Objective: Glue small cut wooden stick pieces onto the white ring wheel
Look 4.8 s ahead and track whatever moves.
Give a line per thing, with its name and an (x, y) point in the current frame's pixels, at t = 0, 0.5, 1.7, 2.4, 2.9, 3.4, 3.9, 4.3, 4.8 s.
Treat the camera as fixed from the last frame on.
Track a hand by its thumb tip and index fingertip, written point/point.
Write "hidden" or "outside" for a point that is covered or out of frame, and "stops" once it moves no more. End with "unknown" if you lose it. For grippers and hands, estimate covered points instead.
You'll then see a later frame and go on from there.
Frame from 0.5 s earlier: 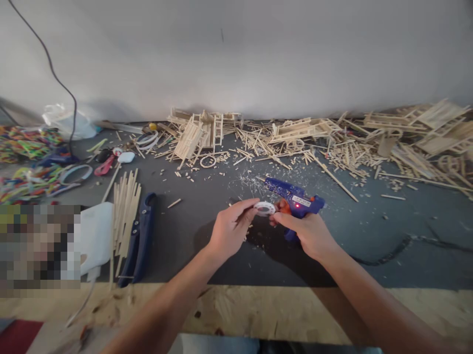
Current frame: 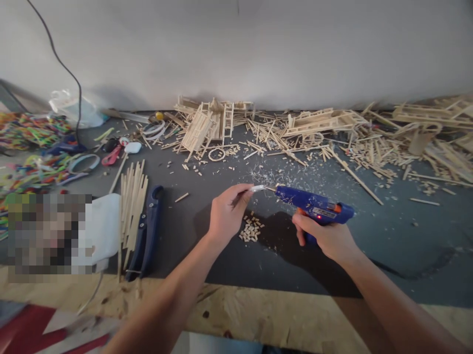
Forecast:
blue hot glue gun: (314, 207) (310, 207) (309, 207) (328, 192) (328, 199) (321, 199) stops
white ring wheel with holes: (258, 188) (258, 188) (256, 187) (246, 179) (247, 179) (246, 179) (246, 179) (246, 180) (226, 172)
left hand: (250, 192)/(253, 187) (249, 192)/(253, 187) (246, 191)/(251, 184) (239, 184)/(240, 178) (240, 182)/(240, 177) (239, 183)/(241, 178) (239, 182)/(241, 178) (239, 182)/(242, 178) (220, 175)/(222, 172)
right hand: (291, 215)/(298, 223) (289, 215)/(296, 225) (291, 216)/(296, 223) (312, 202)/(314, 204) (344, 193)/(343, 193) (287, 212)/(283, 213) (260, 232)/(253, 231) (258, 236)/(254, 239) (268, 186)/(268, 181)

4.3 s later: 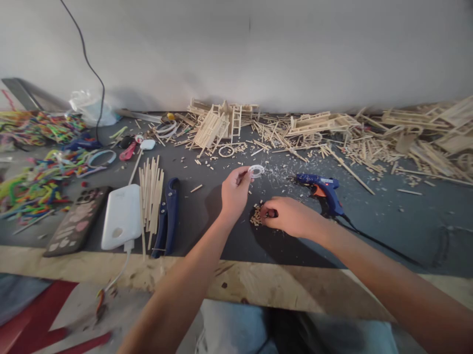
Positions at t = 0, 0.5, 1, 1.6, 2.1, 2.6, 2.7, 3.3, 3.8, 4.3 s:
white ring wheel with holes: (256, 170) (238, 164) (240, 165) (241, 166) (251, 169) (269, 183) (270, 188) (273, 194) (274, 195) (279, 200)
left hand: (250, 172)/(252, 170) (233, 166)/(234, 164) (236, 167)/(236, 164) (236, 167)/(236, 164) (245, 170)/(245, 168) (264, 182)/(265, 179) (266, 185)/(268, 182) (270, 188)/(273, 186) (270, 189)/(273, 187) (277, 195)/(280, 191)
right hand: (267, 219)/(263, 222) (276, 175)/(275, 172) (260, 211)/(254, 215) (260, 213)/(258, 220) (268, 201)/(269, 204) (289, 196)/(288, 195) (290, 197)/(290, 195) (288, 194)/(287, 191) stops

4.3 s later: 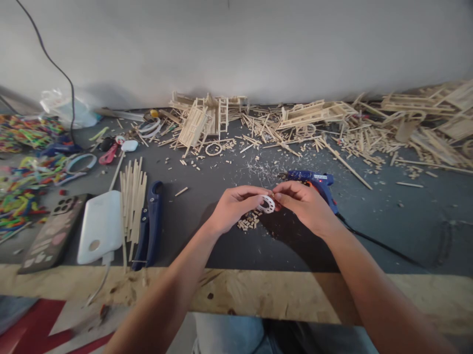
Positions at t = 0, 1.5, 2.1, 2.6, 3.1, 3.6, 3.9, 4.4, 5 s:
right hand: (274, 195)/(273, 195) (277, 196)/(275, 194) (276, 195)/(275, 197) (275, 194)/(273, 194) (273, 197)/(271, 192) (269, 199)/(268, 198) (267, 201)/(266, 202) stops

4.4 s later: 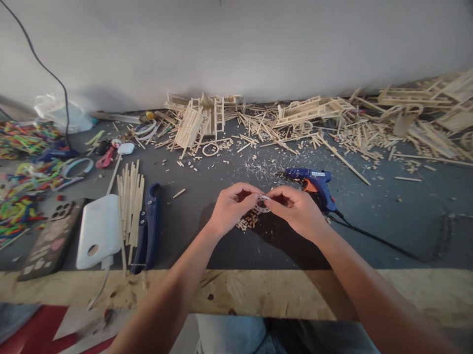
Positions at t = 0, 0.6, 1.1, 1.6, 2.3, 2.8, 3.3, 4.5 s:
white ring wheel with holes: (263, 204) (263, 204) (264, 204) (265, 199) (265, 192) (254, 183) (251, 182) (256, 183)
left hand: (258, 195)/(260, 195) (257, 197)/(260, 197) (260, 196)/(260, 196) (258, 194)/(262, 192) (257, 193)/(262, 189) (247, 184)/(251, 181) (246, 183)/(249, 181) (248, 182)/(254, 181)
right hand: (264, 201)/(263, 203) (264, 199)/(264, 202) (265, 200)/(263, 202) (268, 197)/(266, 196) (272, 194)/(269, 187) (330, 177)/(334, 184) (318, 186)/(322, 182) (289, 191)/(291, 192)

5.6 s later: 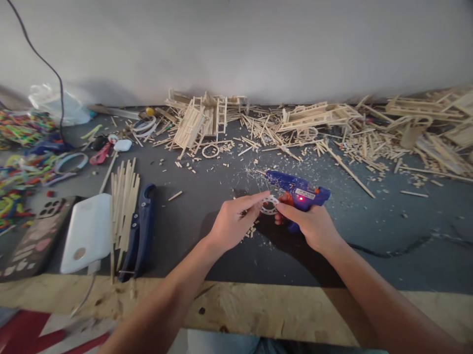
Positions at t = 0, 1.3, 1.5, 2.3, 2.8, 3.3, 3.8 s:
blue hot glue gun: (297, 192) (304, 196) (304, 198) (303, 198) (302, 198) (303, 199) (316, 184)
white ring wheel with holes: (269, 205) (255, 198) (253, 197) stops
left hand: (259, 206)/(270, 195) (249, 190)/(253, 189) (248, 188)/(250, 188) (249, 189)/(251, 189) (249, 188)/(251, 189) (249, 188)/(249, 189) (246, 187)/(246, 187)
right hand: (277, 204)/(281, 202) (286, 205)/(289, 213) (285, 208)/(289, 214) (284, 211)/(292, 220) (284, 211)/(291, 219) (285, 211)/(291, 218) (300, 195)/(304, 201)

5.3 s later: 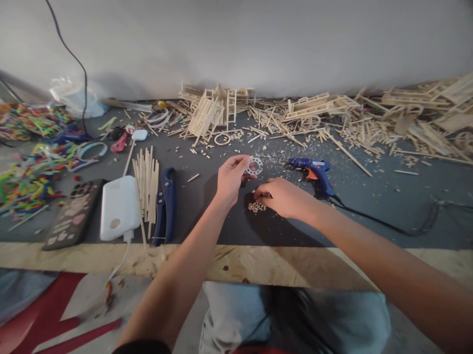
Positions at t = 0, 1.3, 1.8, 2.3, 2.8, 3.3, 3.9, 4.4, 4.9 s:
white ring wheel with holes: (253, 165) (270, 182) (270, 181) (274, 185) stops
left hand: (250, 158)/(250, 159) (271, 173)/(270, 175) (270, 172)/(270, 174) (273, 175)/(274, 177) stops
right hand: (261, 197)/(256, 202) (283, 176)/(280, 174) (284, 176)/(279, 175) (284, 177)/(282, 176) (281, 179)/(280, 176) (283, 178)/(281, 175) (283, 177)/(282, 177) (284, 176)/(280, 179) (281, 176)/(279, 180)

